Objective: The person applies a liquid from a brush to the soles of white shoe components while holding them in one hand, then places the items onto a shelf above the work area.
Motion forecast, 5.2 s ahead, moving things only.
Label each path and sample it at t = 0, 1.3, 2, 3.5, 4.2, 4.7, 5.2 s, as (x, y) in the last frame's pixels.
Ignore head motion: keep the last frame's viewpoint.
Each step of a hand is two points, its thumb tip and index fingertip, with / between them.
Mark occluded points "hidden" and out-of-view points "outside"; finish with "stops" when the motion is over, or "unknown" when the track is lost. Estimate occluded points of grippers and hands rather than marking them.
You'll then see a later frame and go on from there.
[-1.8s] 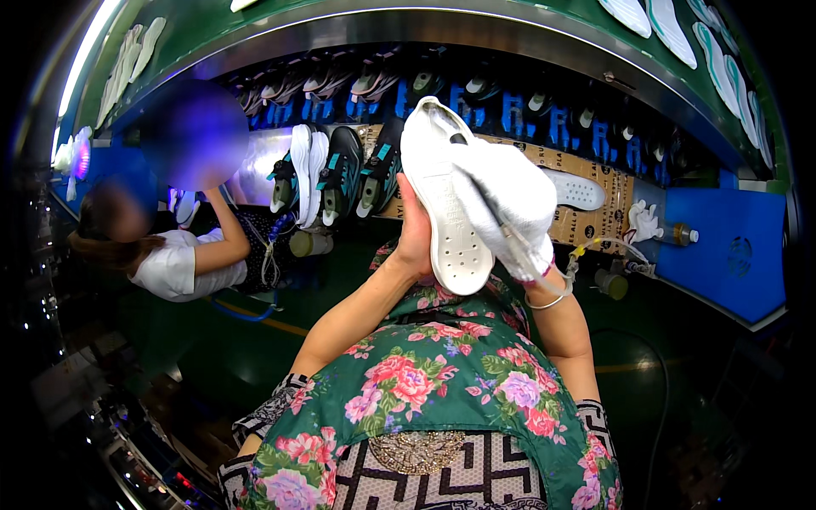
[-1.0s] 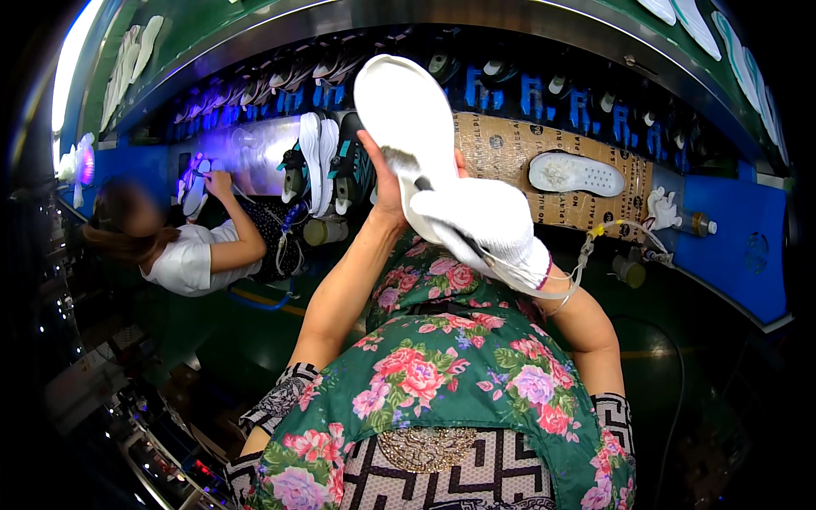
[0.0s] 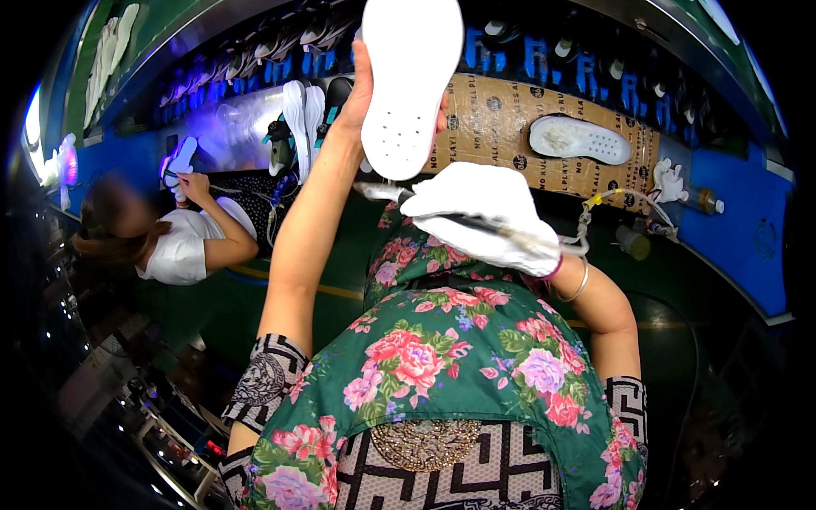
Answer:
glue brush with feed tube: (449, 214) (480, 154) (507, 167) (478, 145) (455, 203) (456, 184) (518, 73)
white shoe sole with pink trim: (408, 76) (439, 99) (442, 125) (419, 76) (428, 63) (479, 69) (443, 93)
left hand: (342, 47)/(444, 60) (421, 42)/(465, 68) (378, 118)/(437, 98) (365, 86)/(454, 61) (353, 58)/(455, 45) (393, 39)/(471, 47) (385, 72)/(449, 70)
right hand: (431, 218)/(414, 203) (475, 160)/(469, 145) (483, 160)/(485, 140) (455, 163)/(451, 132) (439, 207)/(432, 188) (444, 195)/(432, 173) (493, 83)/(489, 66)

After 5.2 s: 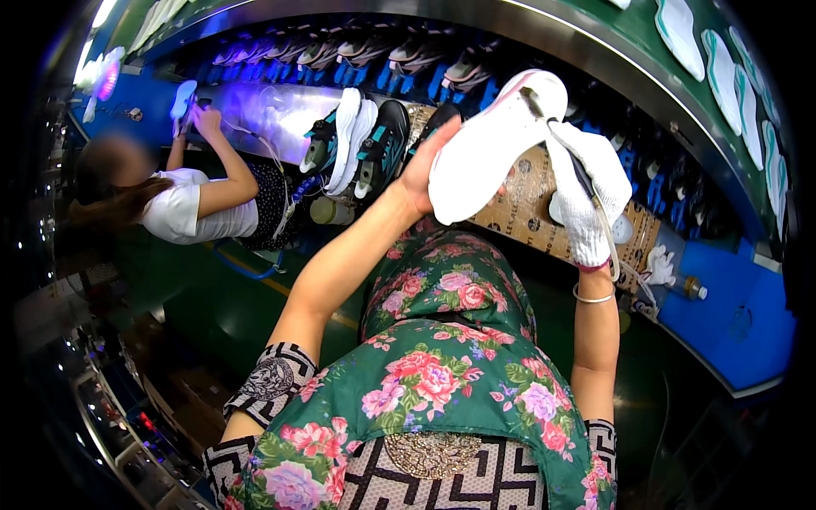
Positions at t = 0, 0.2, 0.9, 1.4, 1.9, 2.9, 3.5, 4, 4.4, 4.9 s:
glue brush with feed tube: (570, 150) (524, 185) (536, 193) (566, 206) (580, 192) (551, 198) (548, 192) (499, 232) (497, 232) (482, 241)
white shoe sole with pink trim: (495, 147) (454, 132) outside outside outside hidden hidden hidden hidden hidden
white shoe sole with pink trim: outside outside outside outside (234, 22) (482, 190) (478, 184) (452, 147) (422, 123) (457, 115)
left hand: (453, 112)/(506, 128) (391, 124)/(457, 122) outside outside (170, 82)/(160, 80) (435, 148)/(523, 174) (444, 140)/(528, 162) (406, 115)/(505, 142) (381, 99)/(478, 111) (422, 70)/(504, 115)
right hand: (546, 153)/(549, 138) (524, 182)/(524, 167) (544, 188)/(543, 178) (578, 201)/(572, 193) (596, 191)/(587, 181) (541, 204)/(548, 184) (526, 200)/(532, 175) (485, 234)/(485, 211) (481, 229)/(477, 212) (465, 240)/(455, 225)

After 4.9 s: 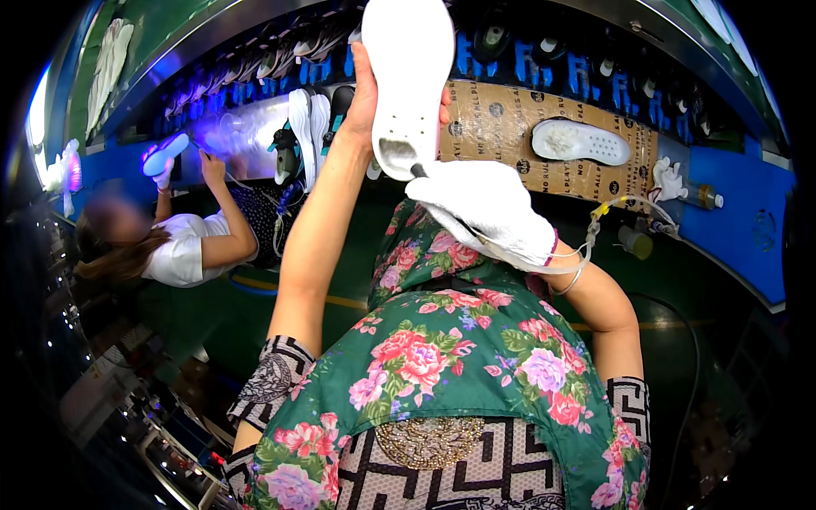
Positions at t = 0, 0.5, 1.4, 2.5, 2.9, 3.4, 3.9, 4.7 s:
glue brush with feed tube: (451, 201) (451, 208) (488, 155) (523, 116) (484, 133) (490, 136) (488, 154) (476, 198)
white shoe sole with pink trim: (407, 79) (450, 115) (446, 93) (468, 113) (463, 119) (443, 103) (425, 79) (455, 73)
left hand: (341, 49)/(443, 63) (451, 59)/(473, 92) (435, 37)/(474, 75) (409, 114)/(488, 99) (429, 122)/(487, 109) (400, 106)/(468, 83) (375, 88)/(460, 71) (380, 60)/(489, 70)
right hand: (434, 205)/(416, 192) (440, 209)/(423, 195) (491, 155)/(481, 142) (512, 122)/(518, 96) (481, 146)/(481, 115) (473, 155)/(477, 123) (470, 170)/(470, 140) (465, 208)/(457, 183)

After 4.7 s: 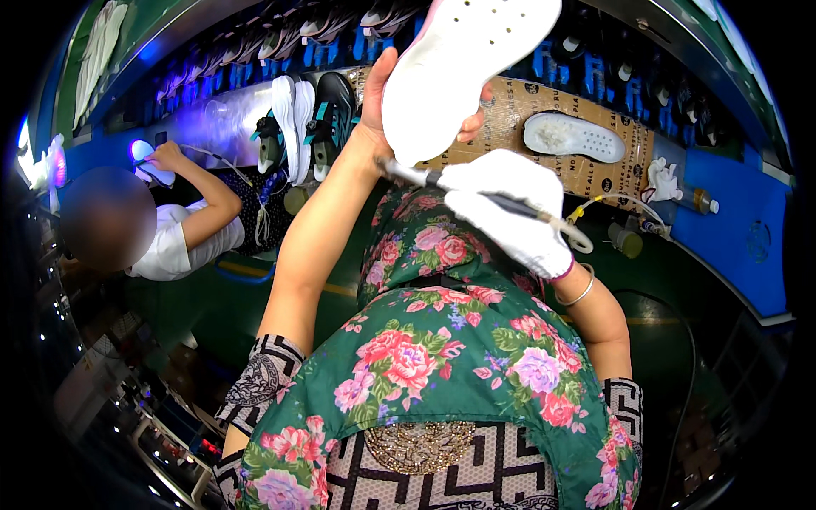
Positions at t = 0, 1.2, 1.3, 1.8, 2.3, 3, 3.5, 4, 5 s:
glue brush with feed tube: (469, 191) (493, 176) (495, 170) (547, 136) (538, 145) (550, 151) (549, 135) (514, 129) (473, 147)
white shoe sole with pink trim: (453, 61) (448, 93) (436, 85) (230, 104) outside outside outside outside hidden
white shoe sole: (111, 32) (111, 32) (111, 32) (111, 32) (111, 32) (99, 29) (128, 70) (430, 189) (453, 140)
left hand: (373, 44)/(487, 60) (398, 75)/(459, 78) (378, 79)/(440, 79) (188, 187)/(276, 68) outside (112, 17)/(78, 47) (97, 149)/(92, 154) (390, 110)/(421, 109) (392, 109)/(471, 102)
right hand: (457, 202)/(450, 176) (473, 176)/(472, 157) (488, 180)/(483, 159) (558, 135)/(548, 122) (550, 142)/(544, 129) (566, 145)/(559, 135) (561, 129)/(552, 119) (526, 129)/(521, 109) (456, 146)/(448, 122)

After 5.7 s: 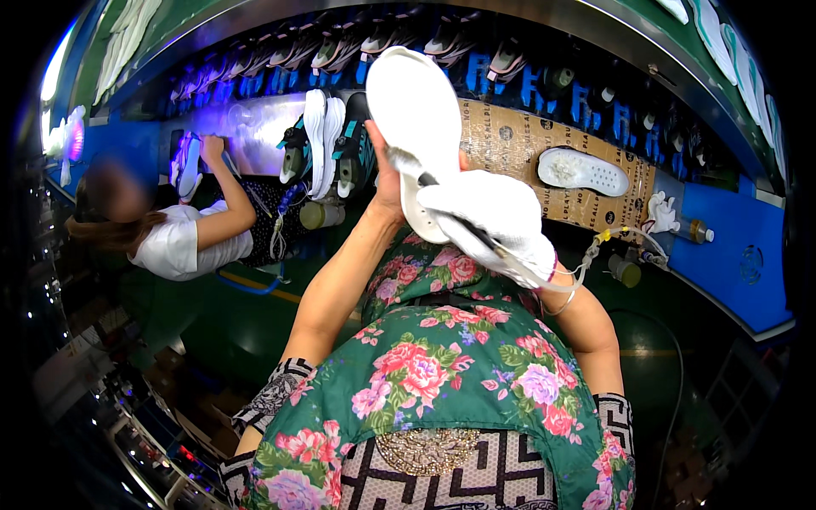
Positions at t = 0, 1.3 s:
glue brush with feed tube: (459, 214) (450, 230)
white shoe sole: (418, 140) (442, 119)
left hand: (360, 122)/(451, 119) (405, 73)/(473, 105)
right hand: (448, 215)/(433, 193) (440, 233)/(426, 221)

